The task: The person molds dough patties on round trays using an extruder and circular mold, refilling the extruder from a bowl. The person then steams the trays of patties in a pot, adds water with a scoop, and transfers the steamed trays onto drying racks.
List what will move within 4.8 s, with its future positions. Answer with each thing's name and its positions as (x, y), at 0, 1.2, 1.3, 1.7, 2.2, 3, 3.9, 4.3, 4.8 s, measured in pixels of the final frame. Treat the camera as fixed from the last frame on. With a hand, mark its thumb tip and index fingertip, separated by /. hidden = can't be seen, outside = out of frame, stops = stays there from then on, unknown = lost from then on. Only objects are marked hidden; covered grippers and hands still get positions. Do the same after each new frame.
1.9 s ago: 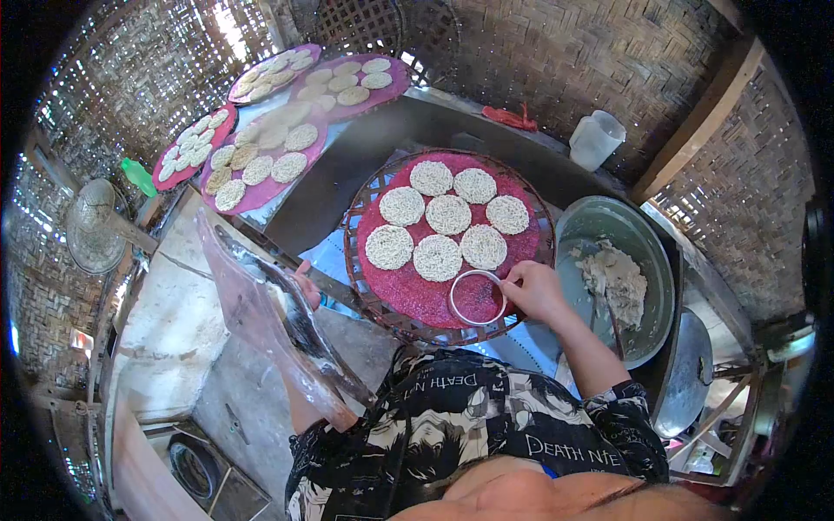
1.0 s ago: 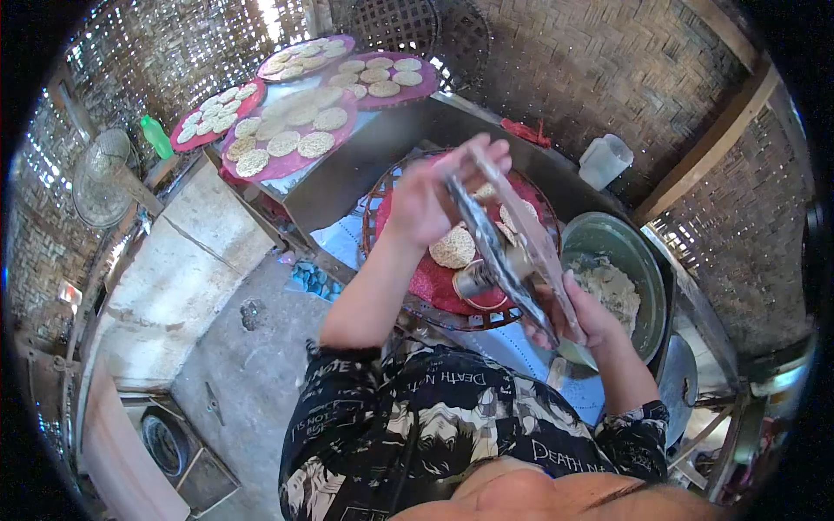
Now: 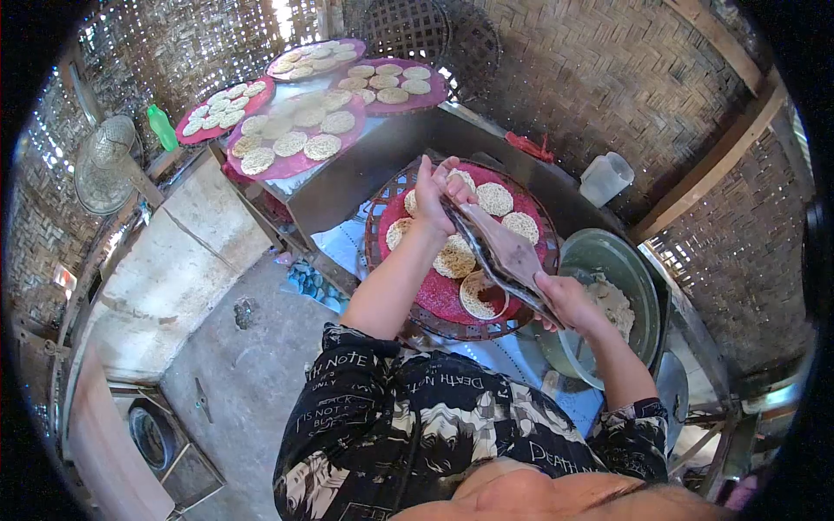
white ring mold: (483, 294) (483, 294) (483, 294) (494, 298) (465, 268) hidden hidden hidden hidden
wood and metal dough extruder: (502, 260) (524, 278) (556, 280) (551, 365) (545, 371) (526, 348) stops
left hand: (423, 156)/(454, 161) (465, 179)/(497, 192) (507, 225)/(506, 209) (489, 331)/(502, 265) (475, 300)/(463, 245) (371, 227)/(362, 216) (380, 214)/(379, 215) (390, 204)/(385, 200) (389, 209)/(392, 202)
right hand: (539, 273)/(535, 305) (567, 316)/(557, 338) (589, 328)/(571, 341) (566, 414)/(558, 408) (558, 420)/(551, 406) (552, 321)/(552, 315) (549, 246)/(553, 247) (543, 245)/(550, 240) (541, 247)/(550, 242)

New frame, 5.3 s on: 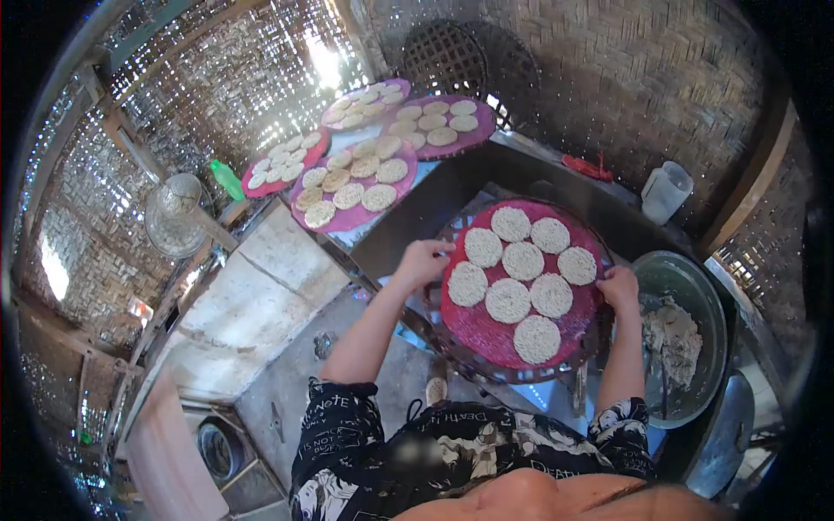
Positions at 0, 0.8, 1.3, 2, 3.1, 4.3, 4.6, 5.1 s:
red mesh mat with raw patties: (521, 283) (532, 272) (403, 188) (354, 187) stops
round woven bamboo tray: (519, 297) (519, 297) (519, 297) (519, 297) (531, 294) (652, 259) (607, 234) (641, 261)
black fluted bowl with utensils: hidden hidden hidden hidden hidden (522, 273) (518, 270) (504, 282)
left hand: (445, 262)/(451, 250) (444, 230)/(455, 212) (314, 180)/(320, 160) (292, 204)/(289, 195) (159, 262)/(204, 159) (483, 305)/(479, 287) (489, 308)/(479, 287) (459, 319)/(454, 299)
right hand: (602, 284)/(608, 278) (601, 272)/(601, 242) (450, 141)/(451, 121) (407, 138)/(405, 123) (602, 354)/(605, 346) (684, 341)/(685, 336) (650, 297)/(648, 295) (668, 322)/(668, 318)

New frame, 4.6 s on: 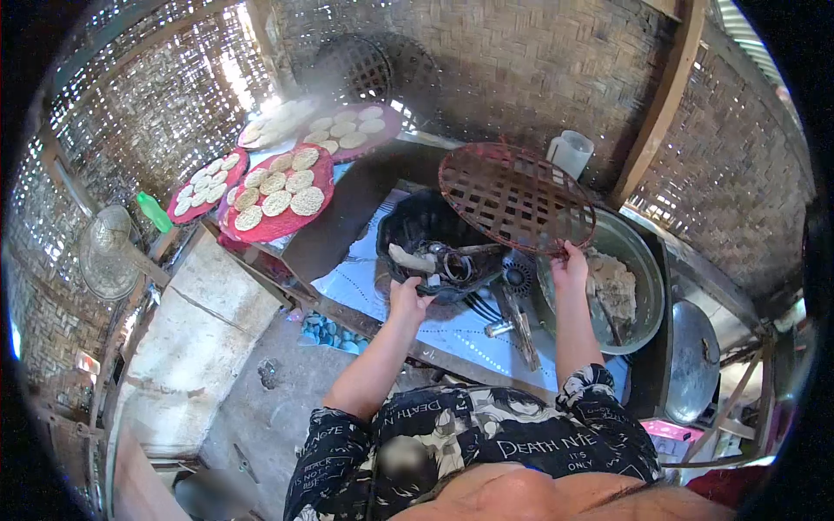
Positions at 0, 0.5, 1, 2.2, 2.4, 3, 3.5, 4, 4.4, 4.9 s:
round woven bamboo tray: (516, 198) (553, 215) (552, 224) (559, 227) stops
black fluted bowl with utensils: (440, 245) (429, 258) stops
large metal pot lid: (692, 361) (692, 361) (692, 361) (692, 361) (692, 361) (692, 361) (690, 362) (698, 351) (709, 291) (658, 267)
left hand: (420, 279)/(407, 264) (395, 295)/(386, 279) (387, 293)/(385, 279) (291, 432)/(298, 428) (316, 478)/(310, 472) (372, 432)/(365, 427) (487, 422)/(480, 413) (438, 438)/(428, 433) (454, 423)/(442, 417) (436, 445)/(423, 442)
right hand: (569, 241)/(567, 239) (593, 261)/(592, 258) (590, 269)/(589, 269) (561, 356)/(570, 344) (570, 385)/(578, 372) (740, 383)/(743, 379) (716, 349)/(722, 343) (725, 337)/(726, 338) (741, 271)/(741, 271) (692, 241)/(692, 239)

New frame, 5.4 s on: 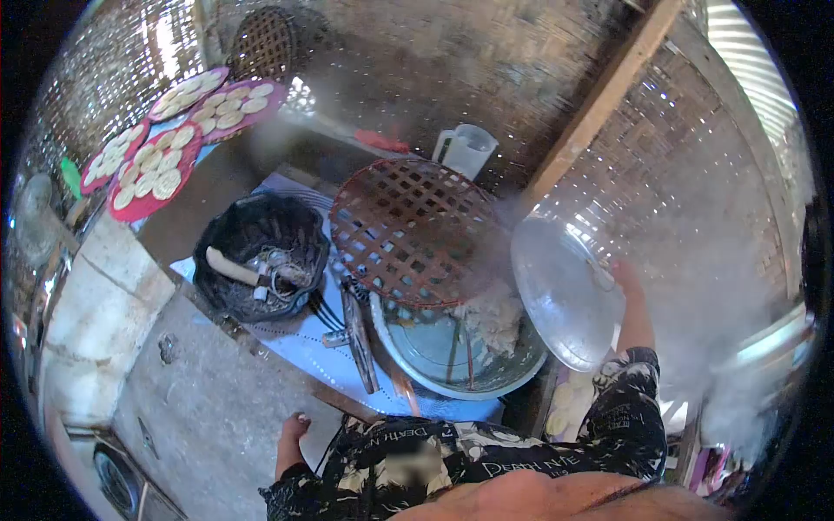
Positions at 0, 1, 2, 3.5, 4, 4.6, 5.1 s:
stack of steamer trays with yellow patties: (571, 406) (571, 406) (571, 406) (571, 406) (571, 406) (588, 408) (616, 420)
thin metal lifting hook: hidden hidden hidden hidden (554, 412) (588, 409) (614, 403)
thin metal lifting hook: hidden hidden hidden hidden hidden (640, 416) (672, 434)
left hand: (311, 421)/(302, 415) (358, 345)/(365, 340) (359, 299)/(348, 282) (530, 389)/(519, 394) (563, 382)/(558, 379) (606, 382)/(602, 369) (635, 379)/(633, 369)
right hand: (612, 266)/(614, 259) (488, 467)/(489, 450) (549, 483)/(553, 470) (625, 429)/(614, 429) (630, 429)/(631, 424) (650, 417)/(649, 412) (687, 446)/(685, 438)

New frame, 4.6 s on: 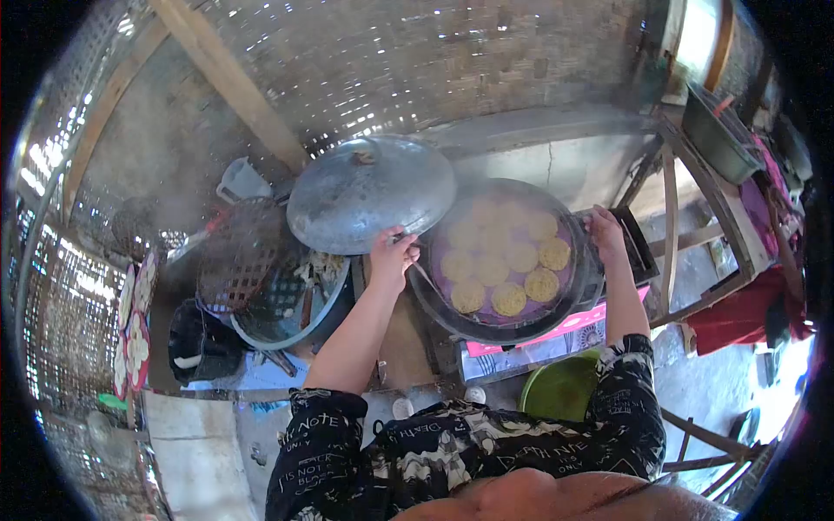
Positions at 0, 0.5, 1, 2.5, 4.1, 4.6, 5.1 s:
stack of steamer trays with yellow patties: (502, 260) (511, 256) (521, 287) (167, 335) hidden hidden hidden
blue plastic water scoop: (563, 428) (563, 428) (563, 428) (563, 428) (563, 428) (564, 413) (565, 393)
thin metal lifting hook: (425, 276) (414, 255) (379, 231) hidden hidden hidden hidden
thin metal lifting hook: (581, 220) (615, 214) (653, 228) (154, 299) hidden hidden hidden
left hand: (413, 237)/(401, 230) (412, 213)/(402, 205) (368, 178)/(362, 166) (99, 362)/(97, 357) unknown
right hand: (595, 212)/(593, 207) (656, 212)/(648, 202) (726, 237)/(704, 202) (156, 307)/(164, 297) unknown

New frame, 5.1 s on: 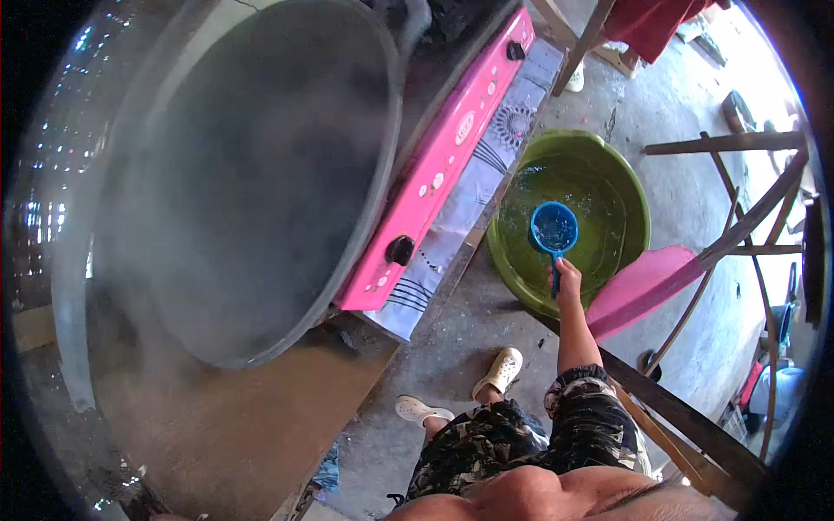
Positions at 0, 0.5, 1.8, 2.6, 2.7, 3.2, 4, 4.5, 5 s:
blue plastic water scoop: (554, 231) (649, 88) (119, 163) hidden hidden hidden hidden hidden hidden
left hand: outside outside outside (147, 493)/(150, 485) (152, 489)/(157, 477) (146, 471)/(146, 463) unknown
right hand: (562, 256)/(556, 259) (681, 243)/(664, 219) (168, 268)/(203, 217) (532, 294)/(525, 292) (502, 299)/(498, 298) (398, 382)/(398, 383) unknown

